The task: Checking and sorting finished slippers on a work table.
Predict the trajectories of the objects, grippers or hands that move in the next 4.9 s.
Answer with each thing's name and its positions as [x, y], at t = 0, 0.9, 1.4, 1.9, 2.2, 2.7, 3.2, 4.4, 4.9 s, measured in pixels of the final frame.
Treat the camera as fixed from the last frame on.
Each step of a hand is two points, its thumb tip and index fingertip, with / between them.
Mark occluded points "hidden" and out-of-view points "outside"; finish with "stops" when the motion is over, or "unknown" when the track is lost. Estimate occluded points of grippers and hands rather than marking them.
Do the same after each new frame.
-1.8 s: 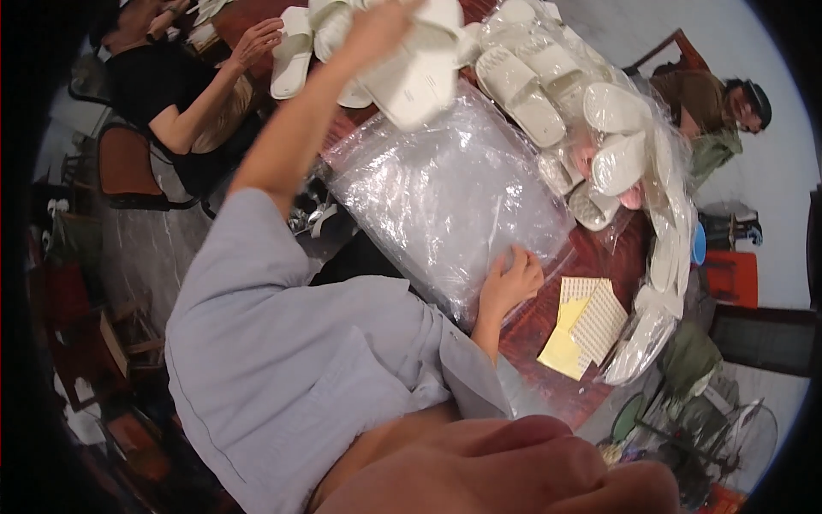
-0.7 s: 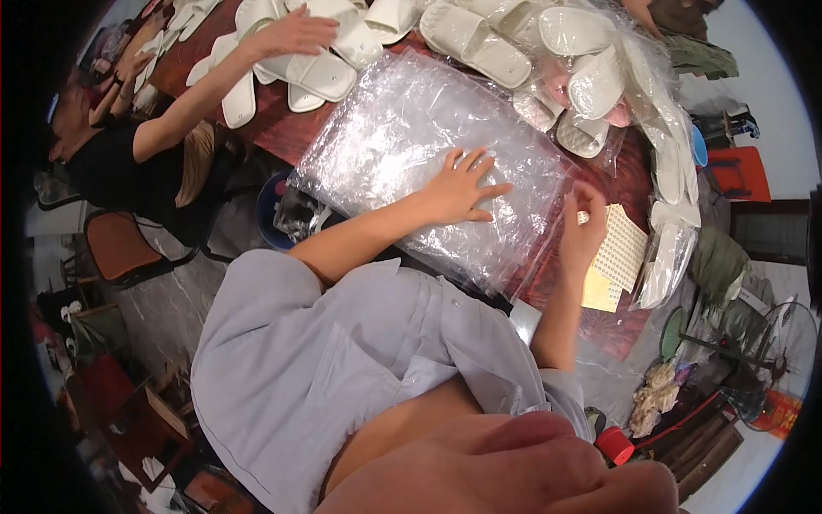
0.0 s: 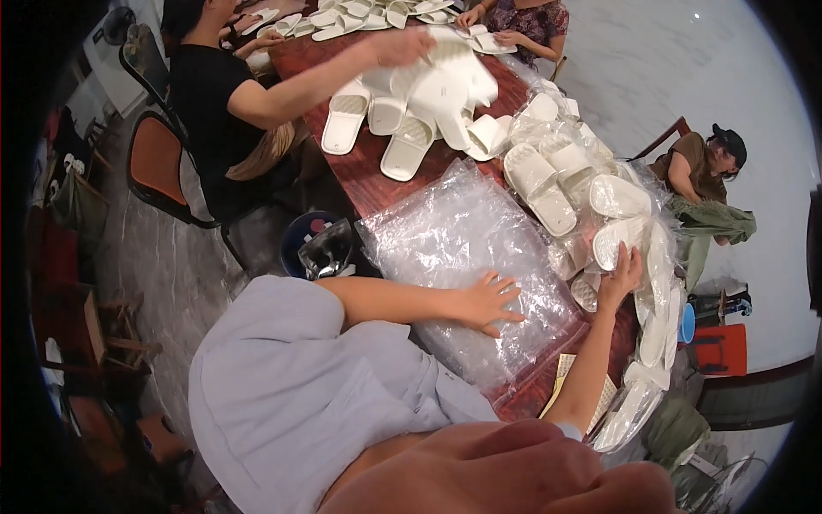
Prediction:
pair of white slippers: [620, 220] [646, 226] [601, 316] [505, 299] [505, 300] [501, 288] [501, 293] [493, 297] [496, 301]
clear plastic bag: [618, 224] [642, 232] [628, 305] [509, 294] [508, 302] [509, 292] [509, 298] [476, 279] [482, 289]
left hand: [496, 338]/[524, 318] [480, 333]/[522, 313] [484, 336]/[525, 314] [509, 311]/[530, 284] [501, 313]/[520, 295] [495, 321]/[517, 300] [441, 336]/[473, 314] [439, 221]/[454, 203] [410, 217]/[428, 203]
right hand: [613, 269]/[623, 241] [640, 241]/[655, 225] [741, 279]/[744, 267] [566, 214]/[569, 197] [537, 346]/[536, 339] [517, 306]/[555, 272] [510, 305]/[537, 290] [524, 293]/[524, 289] [561, 324]/[574, 316]

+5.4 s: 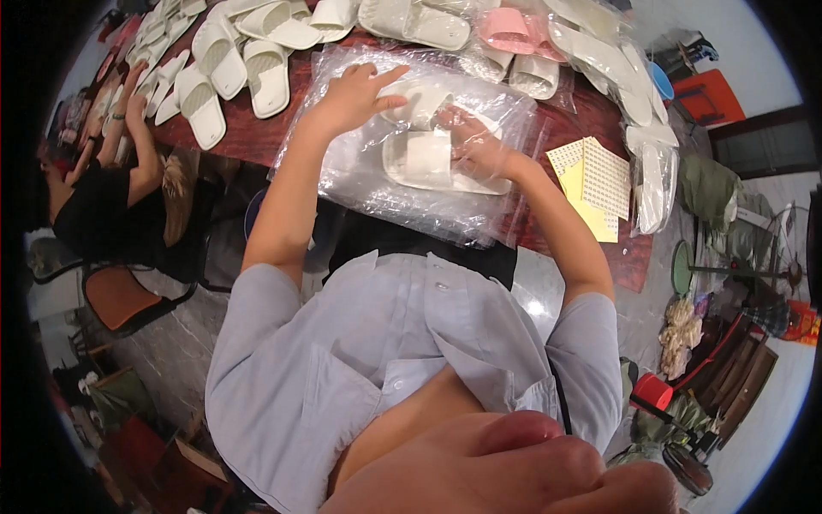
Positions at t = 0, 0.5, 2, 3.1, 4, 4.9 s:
pair of white slippers: [443, 141] [464, 147] [477, 132] [466, 129] [471, 134] [468, 139]
clear plastic bag: [430, 139] [421, 145] [397, 147] [386, 133] stops
left hand: [400, 102]/[406, 70] [407, 141]/[403, 101] [416, 142]/[409, 103] [465, 135]/[470, 99] [452, 136]/[460, 104] [438, 139]/[453, 105]
right hand: [455, 165]/[442, 155] [480, 158]/[472, 147] [468, 129]/[470, 126] [449, 164]/[451, 159] [446, 167]/[450, 161] [439, 173]/[442, 169]

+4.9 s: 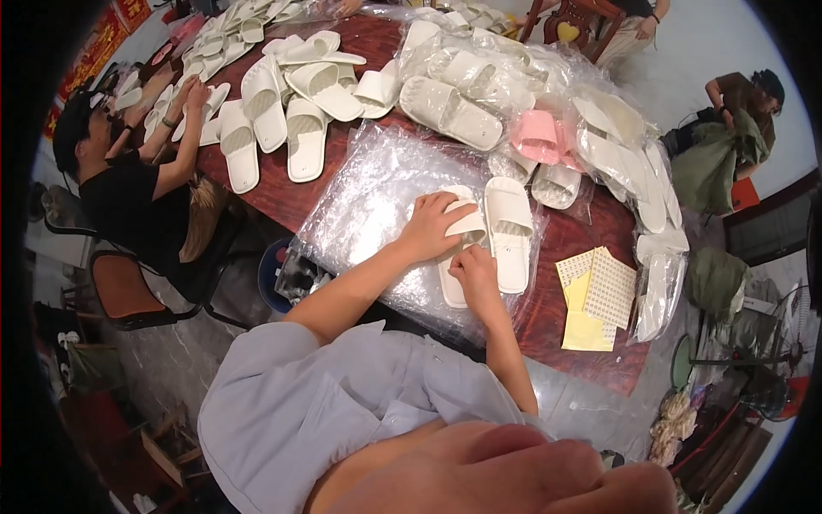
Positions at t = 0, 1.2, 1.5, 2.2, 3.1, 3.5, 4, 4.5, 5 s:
left hand: [455, 236]/[474, 206] [466, 241]/[482, 208] [466, 242]/[481, 209] [453, 236]/[471, 208] [453, 237]/[470, 206] [464, 227]/[473, 200] [460, 235]/[476, 209] [483, 247]/[494, 205] [376, 238]/[375, 207]
right hand: [450, 270]/[454, 268] [468, 287]/[472, 282] [468, 288]/[473, 283] [460, 286]/[466, 278] [457, 281]/[465, 277] [468, 278]/[475, 270] [476, 282]/[483, 273] [499, 274]/[503, 267] [496, 277]/[493, 271]

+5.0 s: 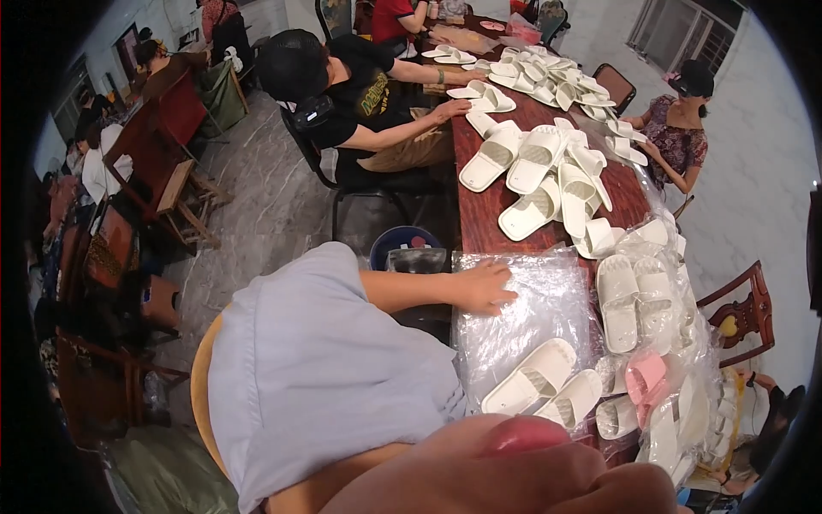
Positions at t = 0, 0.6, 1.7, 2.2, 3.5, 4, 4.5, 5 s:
pair of white slippers: [548, 389] [548, 389] [549, 402] [552, 404] [578, 254] hidden hidden hidden
left hand: [494, 316]/[517, 300] [493, 299]/[508, 291] [546, 398]/[578, 377] [552, 390]/[580, 369] [587, 233]/[599, 195] [579, 114]/[564, 92] [529, 408]/[547, 410] [517, 409]/[538, 411]
right hand: [516, 426]/[519, 420] [518, 424]/[521, 419] [508, 420]/[514, 416] [510, 423]/[517, 416] [511, 413]/[530, 410] [512, 417]/[531, 412] [511, 416]/[529, 413] [530, 444]/[548, 440]

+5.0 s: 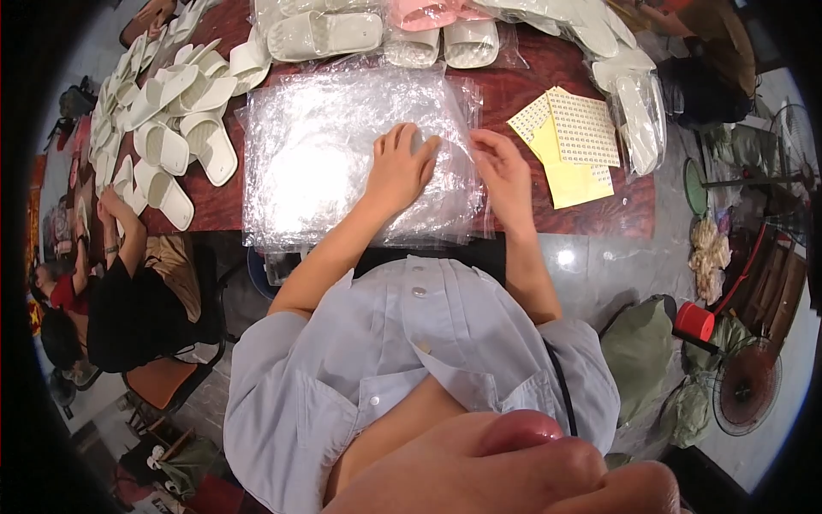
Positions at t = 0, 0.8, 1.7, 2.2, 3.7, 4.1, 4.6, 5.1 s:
pair of white slippers: outside outside outside [326, 115] [342, 154] [399, 151] [458, 157] [462, 159]
clear plastic bag: outside outside outside [322, 112] [355, 149] [385, 150] [390, 160] [371, 164]
left hand: [431, 163]/[437, 139] [434, 162]/[440, 139] [440, 159]/[443, 138] [447, 155]/[443, 123] [308, 101]/[317, 86] [343, 125]/[342, 104] [354, 130]/[348, 105] [420, 145]/[422, 113]
right hand: [475, 156]/[474, 135] [449, 3]/outside outside [421, 65]/[417, 46] [335, 163]/[330, 155] [409, 167]/[396, 159] [466, 169]/[456, 156] [472, 169]/[464, 157]

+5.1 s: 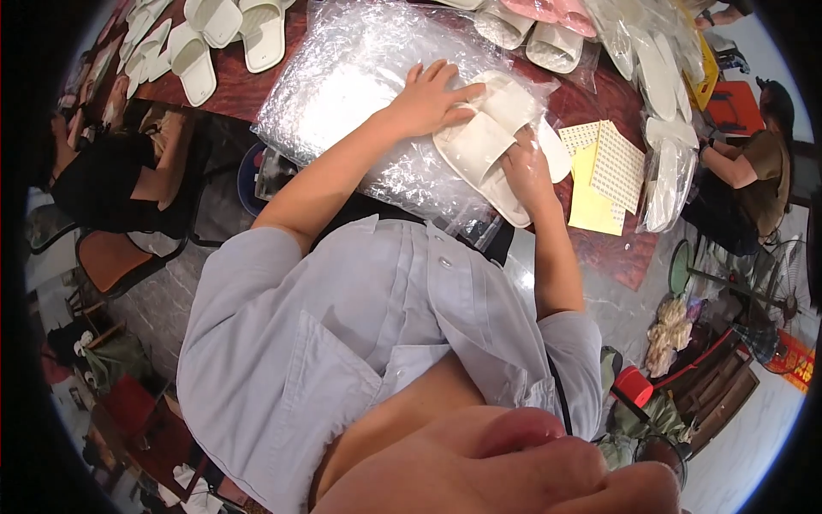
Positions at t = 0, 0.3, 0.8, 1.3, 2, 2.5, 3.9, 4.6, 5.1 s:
pair of white slippers: [503, 144] [534, 159] [505, 185] [439, 62] [476, 101] stops
clear plastic bag: [424, 109] [414, 112] [384, 112] stops
left hand: [470, 114]/[486, 87] [469, 116]/[485, 91] [470, 116]/[486, 98] [474, 108]/[480, 69] [392, 33]/[399, 27] [463, 52]/[473, 30] [503, 93]/[519, 65] [501, 85]/[522, 65] [498, 86]/[520, 63]
right hand: [507, 157]/[503, 144] [541, 168]/[538, 153] [501, 167]/[489, 127] [451, 66]/[445, 51] [485, 111]/[482, 90] [525, 127]/[525, 118] [508, 119]/[512, 118] [506, 145]/[510, 140] [502, 146]/[512, 138]

